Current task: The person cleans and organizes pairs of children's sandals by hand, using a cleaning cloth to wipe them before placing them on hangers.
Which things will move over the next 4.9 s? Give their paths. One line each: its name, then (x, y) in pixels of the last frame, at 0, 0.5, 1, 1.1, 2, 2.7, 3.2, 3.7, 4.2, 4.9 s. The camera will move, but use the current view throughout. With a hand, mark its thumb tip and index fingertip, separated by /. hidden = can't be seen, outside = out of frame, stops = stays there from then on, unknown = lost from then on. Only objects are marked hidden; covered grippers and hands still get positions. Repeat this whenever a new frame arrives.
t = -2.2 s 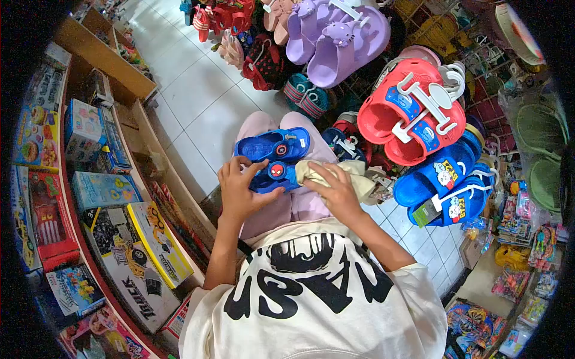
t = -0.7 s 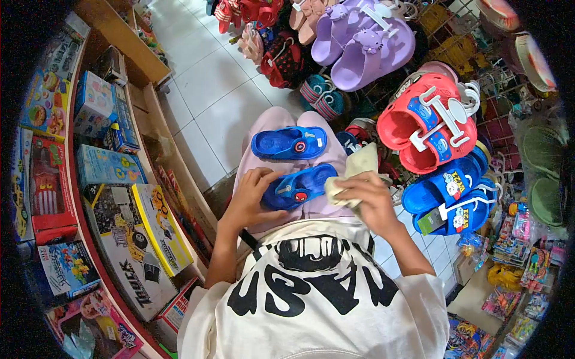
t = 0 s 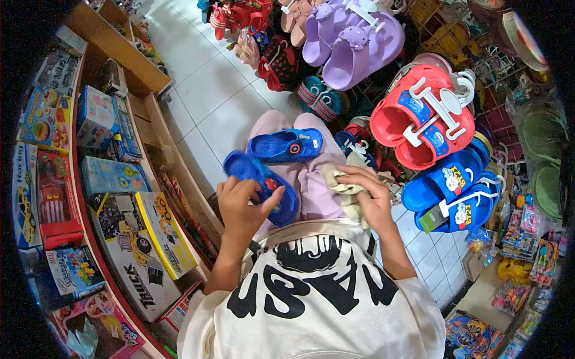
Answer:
blue Spider-Man sandal: (262, 187) (264, 188) (270, 184) (274, 183) (290, 190) (269, 153) (315, 166) (266, 154) (238, 163) (280, 167)
blue Captain America sandal: (285, 145) (285, 145) (285, 145) (285, 145) (287, 145) (244, 129) (280, 143) (285, 143) (292, 155) (308, 160)
cream cleaning cloth: (345, 187) (340, 176) (346, 172) (347, 175) (338, 145) (333, 187) (328, 205) stops
left hand: (278, 194)/(264, 194) (271, 201)/(261, 191) (278, 202)/(274, 173) (282, 201)/(275, 173) (277, 175)/(287, 142) (253, 153)/(248, 136) (303, 176)/(293, 157) (276, 178)/(255, 152) (239, 168)/(218, 167) (282, 171)/(262, 148)
right hand: (360, 195)/(340, 180) (302, 188)/(284, 176) (326, 196)/(311, 189) (316, 199)/(302, 192) (345, 142)/(335, 128) (299, 204)/(291, 187) (319, 160)/(336, 130) (282, 157)/(285, 123) (303, 152)/(293, 129) (458, 110)/(473, 103)

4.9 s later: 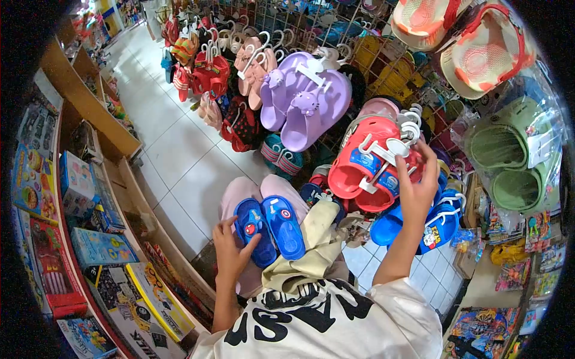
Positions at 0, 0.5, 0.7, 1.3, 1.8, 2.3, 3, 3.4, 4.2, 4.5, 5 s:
blue Spider-Man sandal: (255, 232) (253, 233) (254, 234) (253, 236) (242, 244) (238, 243) (244, 257) (236, 228) (221, 126) (231, 64) (278, 201)
blue Captain America sandal: (284, 227) (284, 227) (284, 227) (284, 227) (284, 227) (284, 221) (276, 222) (251, 211) (270, 152) (277, 119) (318, 225)
cream cleaning cloth: (311, 251) (311, 251) (311, 251) (311, 251) (311, 251) (311, 251) (311, 251) (311, 251) (299, 243) (245, 204) (288, 26)
white plastic sandal hanger: (388, 153) (378, 189) (310, 209) (261, 206) (245, 215) (231, 214) (236, 223) (229, 198) (270, 97) (293, 42) (310, 186)
left hand: (258, 236)/(236, 218) (257, 241)/(243, 226) (259, 245)/(244, 231) (261, 252)/(244, 237) (237, 199)/(234, 187) (216, 199)/(213, 194) (222, 207)/(219, 201) (236, 203)/(227, 199) (283, 249)/(282, 237) (229, 208)/(219, 198) (281, 20)/(266, 3)
right hand: (404, 155)/(418, 145) (397, 183)/(411, 159) (324, 202)/(324, 175) (264, 194)/(252, 179) (251, 208)/(243, 191) (288, 216)/(282, 200) (293, 238)/(277, 231) (277, 223)/(273, 201) (274, 91)/(283, 91) (309, 35)/(314, 41) (320, 187)/(331, 187)

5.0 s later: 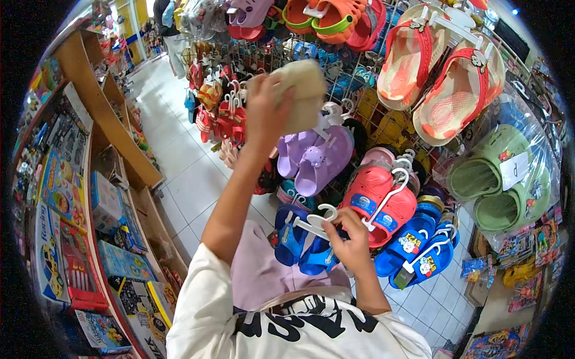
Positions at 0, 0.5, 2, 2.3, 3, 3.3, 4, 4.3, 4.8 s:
blue Spider-Man sandal: (290, 235) (318, 207) (248, 193) (237, 180) (168, 72) (191, 4) (215, 8) stops
blue Captain America sandal: (320, 253) (341, 234) (271, 212) (262, 198) (198, 74) (209, 8) (233, 6) stops
cream cleaning cloth: (298, 95) (352, 115) stops
white plastic sandal hanger: (316, 224) (348, 207) (263, 185) (249, 166) (177, 34) outside outside outside outside
left hand: (293, 92)/(281, 77) (284, 133)/(286, 131) (314, 309)/(318, 304) (306, 273)/(304, 276) (261, 231)/(254, 227) (260, 230)/(248, 222) (268, 228)/(256, 218) (265, 226)/(255, 218) (251, 190)/(249, 188)
right hand: (323, 225)/(332, 225) (356, 207)/(363, 206) (269, 183)/(275, 185) (256, 162)/(262, 162) (186, 25)/(197, 25) outside outside outside outside

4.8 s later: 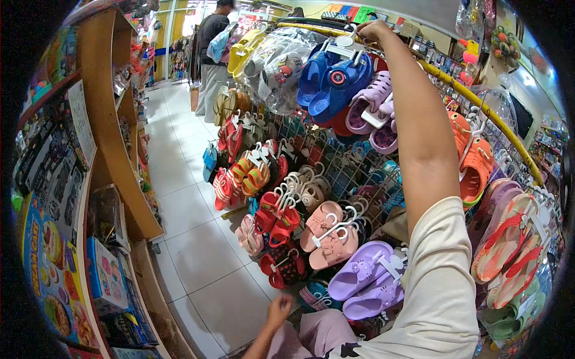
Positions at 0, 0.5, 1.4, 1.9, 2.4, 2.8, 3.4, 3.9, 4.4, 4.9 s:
red flip-flop with black strap: (327, 122) (317, 124) (305, 148) (300, 159) (290, 251) (293, 355) outside outside stops
red flip-flop with black strap: (346, 127) (346, 127) (336, 173) (332, 190) (333, 298) outside outside outside stops
white plastic sandal hanger: hidden hidden hidden (332, 167) (340, 271) (330, 356) outside outside (438, 351) (436, 334)
left hand: (293, 303)/(290, 299) (306, 117)/(317, 126) unknown
right hand: (358, 34)/(351, 30) (345, 32)/(347, 40) unknown

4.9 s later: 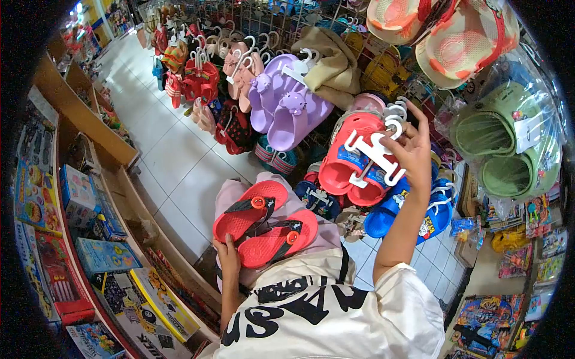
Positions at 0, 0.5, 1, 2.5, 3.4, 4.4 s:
cream cleaning cloth: (330, 65) (330, 65) (326, 54) (339, 214) (292, 207) (296, 205)
red flip-flop with black strap: (250, 210) (254, 211) (249, 207) (257, 200) (256, 206) (253, 208)
left hand: (226, 235)/(219, 231) (235, 234)/(224, 238) (230, 226)/(213, 214) (249, 203)/(241, 187) (266, 218)/(257, 210) (268, 220)/(258, 209)
right hand: (382, 139)/(405, 103) (333, 131)/(343, 104) (315, 78)/(321, 69) (330, 196)/(322, 166) (285, 196)/(271, 192) (275, 192)/(269, 189)

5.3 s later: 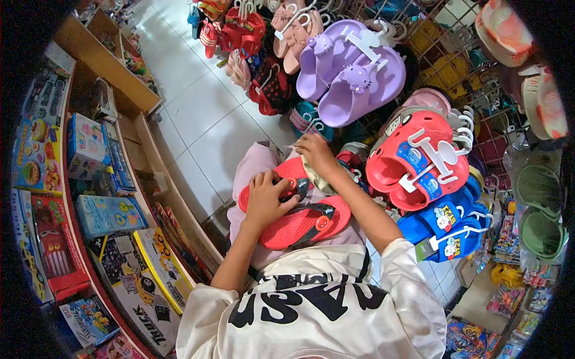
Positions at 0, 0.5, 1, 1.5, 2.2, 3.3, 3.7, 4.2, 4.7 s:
cream cleaning cloth: (314, 169) (322, 180) (329, 180) (336, 192) (341, 209) (335, 220) (334, 206) (339, 199) (326, 204)
red flip-flop with black strap: (305, 223) (305, 223) (305, 223) (305, 223) (282, 221) (290, 215) (288, 215) (286, 219) (284, 219)
left hand: (296, 199)/(286, 187) (290, 185)/(283, 171) (283, 178)/(285, 165) (303, 200)/(300, 178) (296, 239)/(291, 202) (294, 216)/(293, 200) (291, 211)/(291, 199) (305, 230)/(294, 220) (304, 230)/(293, 223)
right hand: (298, 155)/(294, 150) (315, 170)/(311, 165) (309, 177)/(307, 173) (329, 185)/(325, 176) (334, 209)/(335, 197) (327, 215)/(323, 208) (320, 211)/(316, 207) (315, 203)/(311, 199) (314, 196)/(313, 192)

